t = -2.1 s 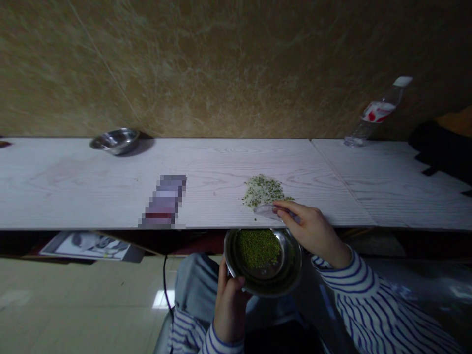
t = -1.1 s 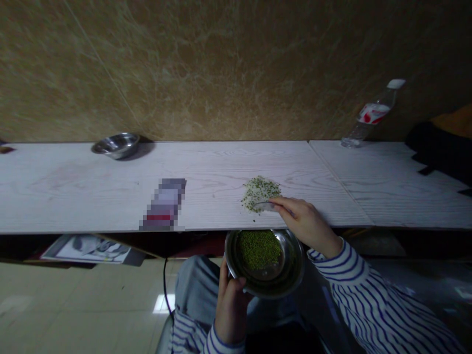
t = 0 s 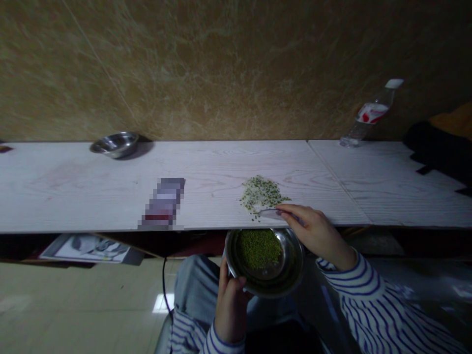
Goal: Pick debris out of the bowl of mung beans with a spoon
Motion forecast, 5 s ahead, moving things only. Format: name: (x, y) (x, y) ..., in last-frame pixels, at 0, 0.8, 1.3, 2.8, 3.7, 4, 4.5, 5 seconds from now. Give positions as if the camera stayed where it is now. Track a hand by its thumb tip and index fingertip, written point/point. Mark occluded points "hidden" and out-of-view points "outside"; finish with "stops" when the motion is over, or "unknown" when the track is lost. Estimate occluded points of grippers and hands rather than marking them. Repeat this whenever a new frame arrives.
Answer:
clear plastic spoon: (270, 212) (265, 211) (265, 210) (259, 215) (256, 204) (258, 195) (270, 190) (277, 186)
right hand: (284, 214)/(274, 208) (281, 212)/(271, 205) (279, 211)/(268, 204) (272, 216)/(262, 210) (268, 205)/(257, 200) (268, 195)/(257, 190) (281, 191)/(272, 185) (290, 189)/(282, 183)

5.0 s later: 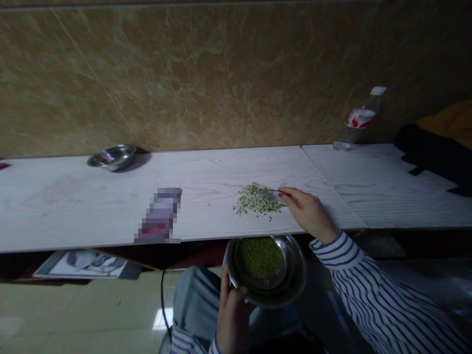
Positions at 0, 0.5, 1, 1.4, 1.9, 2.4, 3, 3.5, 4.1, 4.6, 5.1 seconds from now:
clear plastic spoon: (273, 193) (278, 193) (276, 194) (275, 200) (278, 205) (283, 209) (286, 215) (293, 225) (292, 223) (292, 220) (285, 222)
right hand: (285, 196)/(277, 190) (290, 196)/(283, 190) (287, 197)/(279, 191) (286, 202)/(278, 197) (290, 207)/(281, 201) (296, 212)/(287, 206) (301, 219)/(290, 212) (311, 228)/(300, 221) (308, 227)/(297, 219) (306, 222)/(297, 215) (300, 225)/(290, 218)

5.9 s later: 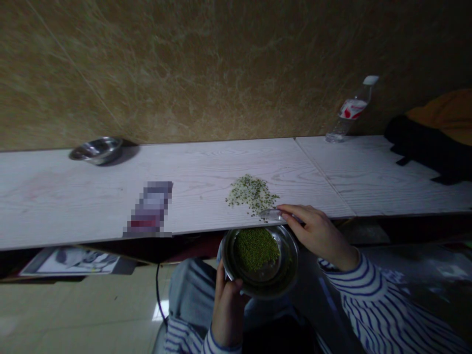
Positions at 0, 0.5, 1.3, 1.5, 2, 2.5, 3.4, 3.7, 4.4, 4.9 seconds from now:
clear plastic spoon: (271, 212) (276, 211) (269, 214) (266, 206) (271, 198) (263, 205) (259, 200) (258, 201) (255, 205) (253, 207)
right hand: (285, 215)/(275, 208) (290, 213)/(280, 206) (282, 215)/(272, 208) (279, 207)/(269, 201) (283, 199)/(274, 192) (276, 205)/(265, 199) (269, 202)/(260, 195) (269, 203)/(260, 198) (268, 205)/(258, 199) (265, 207)/(255, 202)

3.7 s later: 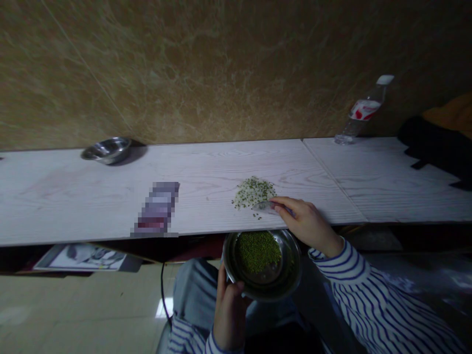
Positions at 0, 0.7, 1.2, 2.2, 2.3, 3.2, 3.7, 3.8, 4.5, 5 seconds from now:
clear plastic spoon: (265, 205) (262, 209) (260, 210) (279, 193) (279, 190) (294, 192) (295, 193) (294, 193) (300, 193) (291, 191)
right hand: (277, 207)/(267, 200) (275, 208)/(265, 202) (273, 211)/(262, 205) (291, 199)/(283, 192) (292, 195)/(285, 188) (307, 196)/(300, 189) (307, 197)/(301, 189) (307, 196)/(300, 189) (311, 197)/(306, 189) (304, 195)/(297, 187)

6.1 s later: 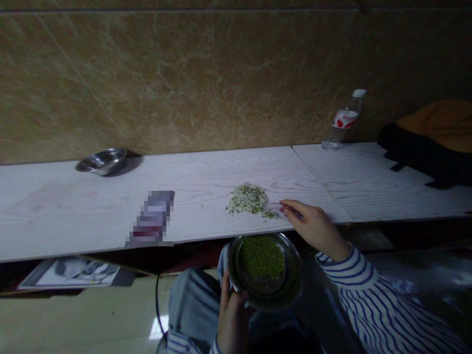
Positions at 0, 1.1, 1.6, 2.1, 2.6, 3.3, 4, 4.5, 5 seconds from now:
clear plastic spoon: (274, 206) (273, 211) (283, 213) (285, 218) (277, 208) (277, 216) (278, 203) (290, 201) (290, 210)
right hand: (287, 210)/(278, 203) (286, 214)/(277, 208) (296, 214)/(287, 209) (299, 219)/(288, 214) (289, 209)/(280, 205) (291, 216)/(281, 212) (290, 205)/(281, 200) (303, 205)/(294, 199) (305, 212)/(296, 206)

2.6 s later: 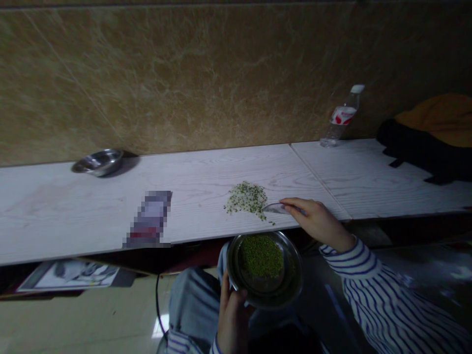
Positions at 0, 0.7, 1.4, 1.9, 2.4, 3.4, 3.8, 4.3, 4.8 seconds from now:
clear plastic spoon: (275, 206) (276, 215) (276, 202) (288, 199) (289, 209) (285, 210) (282, 214) (277, 216) (275, 213)
right hand: (287, 207)/(278, 203) (289, 214)/(279, 211) (289, 203)/(279, 198) (302, 203)/(292, 197) (303, 210)/(294, 204) (300, 213)/(291, 207) (298, 215)/(289, 210) (293, 219)/(283, 213) (290, 216)/(280, 210)

